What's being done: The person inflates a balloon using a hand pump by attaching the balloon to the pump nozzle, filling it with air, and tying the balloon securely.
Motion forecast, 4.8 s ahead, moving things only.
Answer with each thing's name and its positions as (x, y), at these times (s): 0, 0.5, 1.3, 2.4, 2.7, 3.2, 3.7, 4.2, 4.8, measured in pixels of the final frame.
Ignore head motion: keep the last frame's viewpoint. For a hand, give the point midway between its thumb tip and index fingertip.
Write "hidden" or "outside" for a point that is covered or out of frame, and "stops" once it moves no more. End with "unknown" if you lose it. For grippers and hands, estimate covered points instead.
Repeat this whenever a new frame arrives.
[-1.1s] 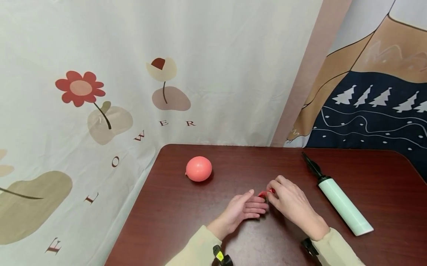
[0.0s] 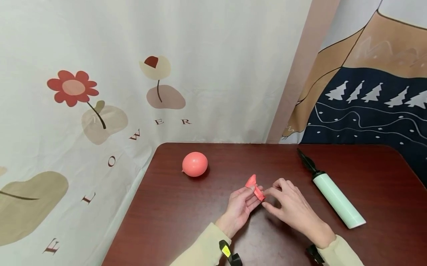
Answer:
coral pink balloon: (254, 185) (247, 182) (240, 176) (236, 159) (237, 159) (235, 159) (239, 159) (237, 157) (233, 154)
mint green and black hand pump: (332, 192) (330, 189) (330, 192) (287, 204) (285, 205) (282, 204) (277, 203) (271, 200) (266, 192)
left hand: (251, 187) (245, 181) (235, 173) (230, 157) (231, 157) (232, 158) (237, 161) (238, 162) (234, 157)
right hand: (260, 201) (318, 181) (329, 198) (287, 215) (285, 216) (280, 213) (275, 211) (268, 209) (264, 201)

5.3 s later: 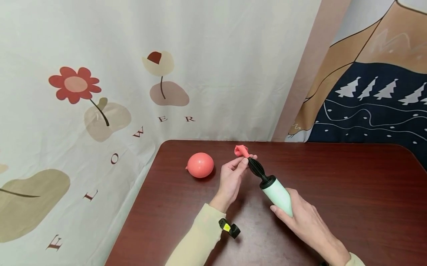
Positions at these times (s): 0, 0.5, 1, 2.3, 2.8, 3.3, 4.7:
coral pink balloon: (242, 151) (238, 152) (235, 152) (225, 148) (206, 135) (214, 138) (205, 136)
mint green and black hand pump: (276, 191) (275, 190) (272, 191) (262, 195) (264, 199) (258, 191) (252, 192)
left hand: (244, 158) (239, 155) (240, 154) (227, 156) (214, 148) (227, 153) (218, 149)
right hand: (273, 200) (274, 199) (270, 200) (262, 207) (268, 214) (257, 202) (253, 204)

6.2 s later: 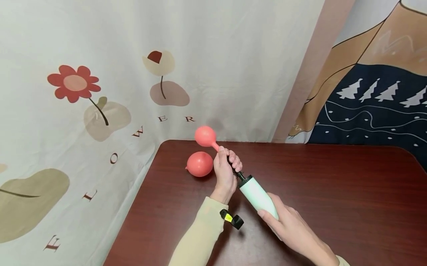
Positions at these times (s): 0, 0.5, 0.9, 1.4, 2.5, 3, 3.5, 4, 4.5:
coral pink balloon: (206, 137) (194, 132) (202, 133) (209, 137) (205, 138) (175, 135) (204, 137) (179, 133) (209, 135)
mint green and black hand pump: (254, 193) (265, 205) (262, 201) (256, 194) (251, 194) (259, 207) (250, 194) (264, 210) (258, 198)
left hand: (219, 150) (208, 144) (217, 146) (222, 152) (219, 155) (194, 147) (221, 157) (199, 148) (226, 156)
right hand: (255, 205) (272, 222) (266, 214) (257, 204) (254, 210) (266, 228) (252, 211) (270, 230) (259, 214)

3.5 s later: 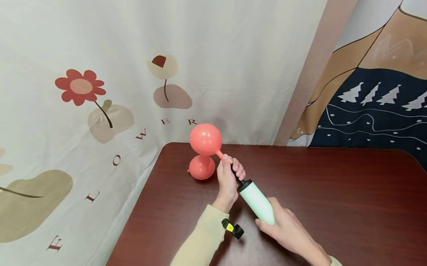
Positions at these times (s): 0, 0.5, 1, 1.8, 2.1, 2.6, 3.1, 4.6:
coral pink balloon: (206, 140) (182, 136) (211, 137) (177, 139) (186, 133) (204, 138) (195, 132) (198, 132)
mint green and black hand pump: (252, 197) (266, 212) (260, 200) (265, 211) (261, 207) (254, 197) (265, 208) (260, 203)
left hand: (223, 159) (201, 150) (228, 158) (198, 149) (207, 150) (225, 158) (214, 148) (216, 150)
right hand: (253, 213) (272, 232) (261, 216) (272, 230) (265, 224) (254, 211) (271, 227) (263, 219)

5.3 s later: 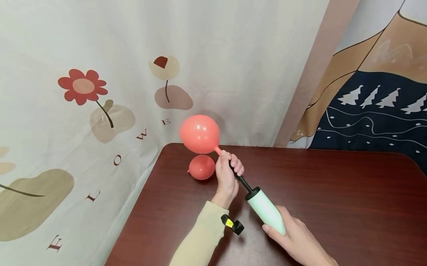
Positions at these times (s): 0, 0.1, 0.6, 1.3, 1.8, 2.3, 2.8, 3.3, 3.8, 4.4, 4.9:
coral pink balloon: (200, 134) (207, 138) (201, 130) (196, 131) (208, 134) (189, 131) (197, 133) (204, 136) (197, 134) (198, 134) (213, 138)
mint green and black hand pump: (260, 203) (259, 200) (258, 201) (262, 209) (256, 198) (261, 210) (260, 209) (254, 197) (263, 209) (267, 216) (260, 202)
left hand: (222, 155) (227, 158) (219, 151) (215, 152) (229, 157) (208, 150) (217, 154) (226, 157) (217, 151) (218, 154) (234, 163)
right hand: (261, 217) (259, 213) (261, 216) (264, 224) (256, 212) (267, 228) (262, 224) (252, 211) (267, 225) (272, 233) (260, 213)

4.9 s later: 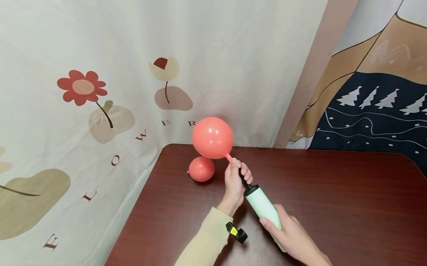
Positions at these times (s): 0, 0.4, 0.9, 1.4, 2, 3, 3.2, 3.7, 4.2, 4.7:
coral pink balloon: (213, 138) (214, 144) (211, 141) (195, 141) (201, 140) (233, 151) (234, 150) (236, 152) (238, 151) (241, 152)
mint green and black hand pump: (260, 202) (261, 206) (263, 210) (267, 215) (278, 213) (353, 207) (358, 207) (362, 208) stops
left hand: (234, 163) (234, 166) (226, 160) (216, 156) (219, 159) (240, 180) (240, 181) (242, 182) (243, 181) (246, 183)
right hand: (259, 214) (260, 219) (264, 223) (268, 228) (280, 226) (359, 224) (365, 224) (368, 225) (368, 224) (348, 204)

